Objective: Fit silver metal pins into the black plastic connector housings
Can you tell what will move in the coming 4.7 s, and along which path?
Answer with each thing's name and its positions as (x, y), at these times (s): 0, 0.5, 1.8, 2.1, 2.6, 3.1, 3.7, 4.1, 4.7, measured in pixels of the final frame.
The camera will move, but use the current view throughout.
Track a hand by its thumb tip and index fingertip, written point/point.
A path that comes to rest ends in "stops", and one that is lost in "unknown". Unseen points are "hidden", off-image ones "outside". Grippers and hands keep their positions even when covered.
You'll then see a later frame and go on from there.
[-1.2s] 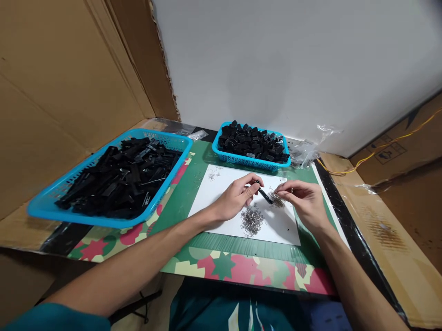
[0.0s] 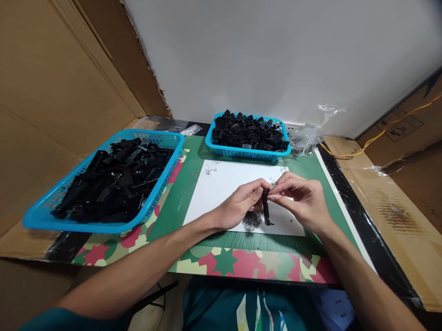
black plastic connector housing: (266, 208) (266, 208) (270, 211) (272, 208) (277, 205) (275, 203) (272, 210) (270, 210) (265, 207)
thin metal rod tool: hidden hidden hidden (293, 204) (291, 208) (291, 207) (288, 208) (289, 212) (287, 213)
left hand: (269, 186)/(273, 198) (268, 187)/(273, 199) (273, 196)/(278, 201) (272, 194)/(278, 194) (274, 196)/(277, 197) (273, 196)/(281, 195) (270, 192)/(282, 189) (272, 191)/(283, 189) (270, 192)/(273, 194)
right hand: (270, 196)/(270, 196) (269, 195)/(269, 194) (271, 199)/(275, 200) (274, 196)/(275, 193) (274, 196)/(273, 195) (275, 195)/(272, 195) (277, 195)/(272, 197) (279, 195)/(274, 197) (276, 192)/(272, 193)

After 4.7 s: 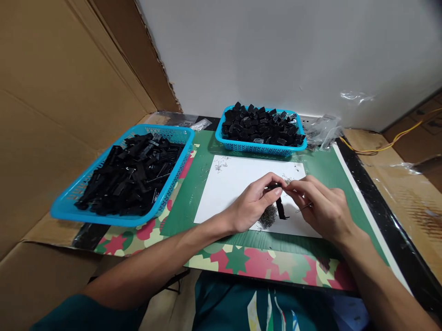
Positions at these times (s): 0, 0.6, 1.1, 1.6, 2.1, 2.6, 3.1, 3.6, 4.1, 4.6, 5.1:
black plastic connector housing: (280, 204) (279, 196) (294, 176) (291, 175) (292, 176) (294, 178) (291, 178) (281, 189) (274, 185) stops
thin metal rod tool: (304, 212) (302, 212) (303, 214) (301, 218) (302, 217) (304, 221) (303, 211) hidden hidden hidden hidden
left hand: (286, 189)/(288, 190) (282, 189)/(281, 195) (286, 194)/(286, 187) (287, 196)/(277, 188) (288, 197)/(278, 187) (289, 199)/(280, 189) (289, 198)/(284, 181) (282, 193)/(283, 187) (269, 186)/(272, 179) (268, 190)/(269, 178) (269, 191)/(264, 182)
right hand: (291, 189)/(287, 190) (286, 194)/(284, 195) (291, 194)/(292, 197) (293, 195)/(291, 201) (294, 192)/(292, 198) (291, 196)/(289, 201) (288, 197)/(287, 197) (289, 191)/(283, 192) (290, 183)/(279, 181) (270, 172)/(276, 173) (268, 176)/(274, 181)

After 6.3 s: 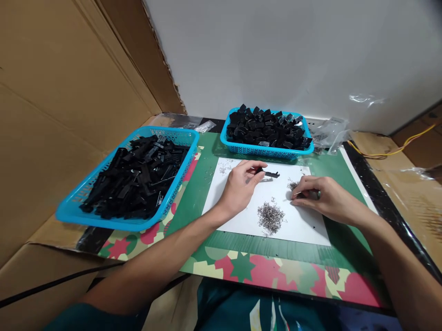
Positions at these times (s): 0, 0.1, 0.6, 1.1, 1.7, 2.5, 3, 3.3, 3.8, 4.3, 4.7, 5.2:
black plastic connector housing: (268, 174) (271, 175) (280, 183) (278, 193) (279, 182) (277, 191) (276, 192) (276, 192) (274, 190) (279, 184) (276, 185) (274, 183)
thin metal rod tool: hidden hidden (303, 190) (301, 187) (298, 183) (295, 186) (292, 187) (292, 188) (293, 188) (299, 179) (295, 179) (299, 174)
left hand: (265, 173)/(267, 167) (266, 172)/(268, 169) (271, 183)/(279, 183) (281, 185)/(282, 190) (280, 188)/(283, 184) (281, 196)/(284, 194) (283, 200)/(285, 196) (282, 198)/(284, 194) (278, 194)/(281, 191) (279, 186)/(281, 185) (275, 186)/(279, 186) (273, 180)/(275, 182)
right hand: (291, 199)/(292, 201) (291, 199)/(292, 203) (291, 191)/(292, 185) (283, 191)/(283, 191) (289, 185)/(289, 190) (293, 190)/(291, 195) (292, 189)/(291, 195) (291, 190)/(290, 193) (294, 188)/(286, 190) (304, 172)/(301, 175) (296, 176)/(297, 181) (303, 170)/(301, 175)

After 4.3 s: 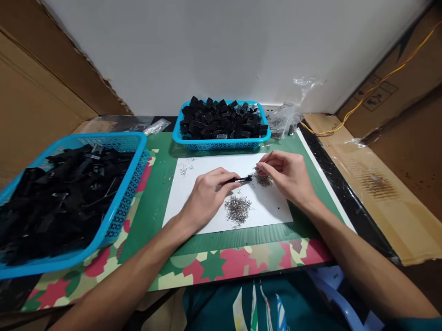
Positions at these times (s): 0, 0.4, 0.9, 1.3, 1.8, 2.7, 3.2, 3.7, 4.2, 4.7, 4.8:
black plastic connector housing: (239, 180) (236, 181) (233, 180) (208, 134) hidden hidden hidden hidden hidden hidden hidden
black plastic connector housing: hidden hidden hidden hidden hidden hidden (83, 154) (181, 147) (235, 169) (238, 176) (243, 179)
thin metal rod tool: (257, 171) (253, 172) (254, 167) (262, 158) (279, 144) hidden hidden hidden hidden hidden hidden
left hand: (239, 182)/(242, 180) (236, 182)/(240, 182) (231, 177)/(234, 179) (220, 129)/(221, 127) (248, 114)/(247, 113) (103, 182)/(101, 180) (86, 158)/(89, 156) (190, 147)/(181, 149) (242, 168)/(238, 154) (240, 168)/(240, 165) (242, 169)/(245, 165)
right hand: (259, 163)/(258, 167) (253, 169)/(256, 173) (256, 162)/(257, 167) (259, 162)/(256, 167) (282, 150)/(273, 151) (267, 179)/(268, 184) (273, 165)/(272, 170) (267, 170)/(268, 174) (274, 170)/(269, 174) (265, 169)/(266, 171) (261, 171)/(262, 172)

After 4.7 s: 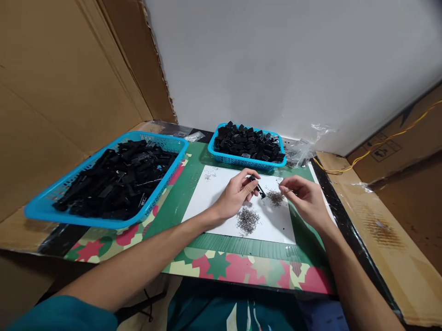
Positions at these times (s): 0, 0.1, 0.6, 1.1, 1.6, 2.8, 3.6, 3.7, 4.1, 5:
black plastic connector housing: (258, 188) (262, 191) (265, 186) (259, 182) (261, 184) (264, 176) (270, 204) (271, 209) stops
left hand: (262, 181)/(261, 179) (264, 182)/(264, 180) (264, 182)/(264, 182) (264, 187)/(267, 180) (269, 190)/(265, 198) (265, 187)/(269, 189) (272, 208)/(272, 209) (275, 214)/(272, 215) (276, 216)/(273, 220) (277, 216)/(268, 224)
right hand: (281, 187)/(281, 189) (278, 187)/(278, 190) (277, 189)/(277, 191) (278, 186)/(279, 189) (268, 193)/(267, 194) (279, 193)/(277, 194) (285, 199)/(291, 208) (286, 207)/(291, 215) (283, 211)/(285, 217) (282, 209)/(285, 220)

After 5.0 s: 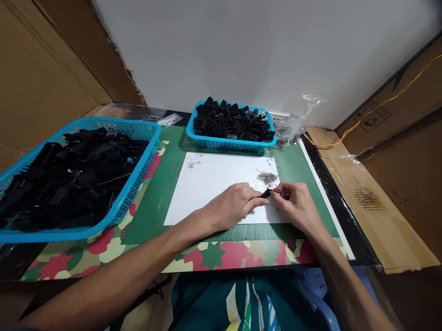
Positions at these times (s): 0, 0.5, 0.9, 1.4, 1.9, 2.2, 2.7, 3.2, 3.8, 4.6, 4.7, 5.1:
black plastic connector housing: (264, 194) (265, 194) (265, 192) (266, 193) (267, 191) (261, 178) (250, 160) (246, 155) (237, 146) (249, 154) stops
thin metal rod tool: (274, 190) (276, 186) (280, 184) (282, 183) (281, 178) (315, 162) hidden hidden hidden hidden hidden hidden
left hand: (268, 201)/(260, 209) (267, 200)/(263, 206) (266, 198)/(260, 206) (266, 198)/(258, 208) (266, 195)/(258, 208) (257, 176)/(258, 182) (250, 165)/(249, 161) (244, 161)/(245, 168) (236, 158)/(236, 161) (252, 169)/(252, 166) (252, 170)/(252, 170) (254, 172)/(245, 151)
right hand: (273, 192)/(276, 202) (285, 188)/(277, 189) (284, 177)/(281, 183) (278, 181)/(275, 186) (276, 180)/(273, 186) (314, 166)/(301, 167) (281, 183)/(279, 184) (255, 185)/(251, 186) (243, 187)/(240, 189) (259, 166)/(258, 170) (257, 168)/(256, 172) (259, 170)/(258, 172)

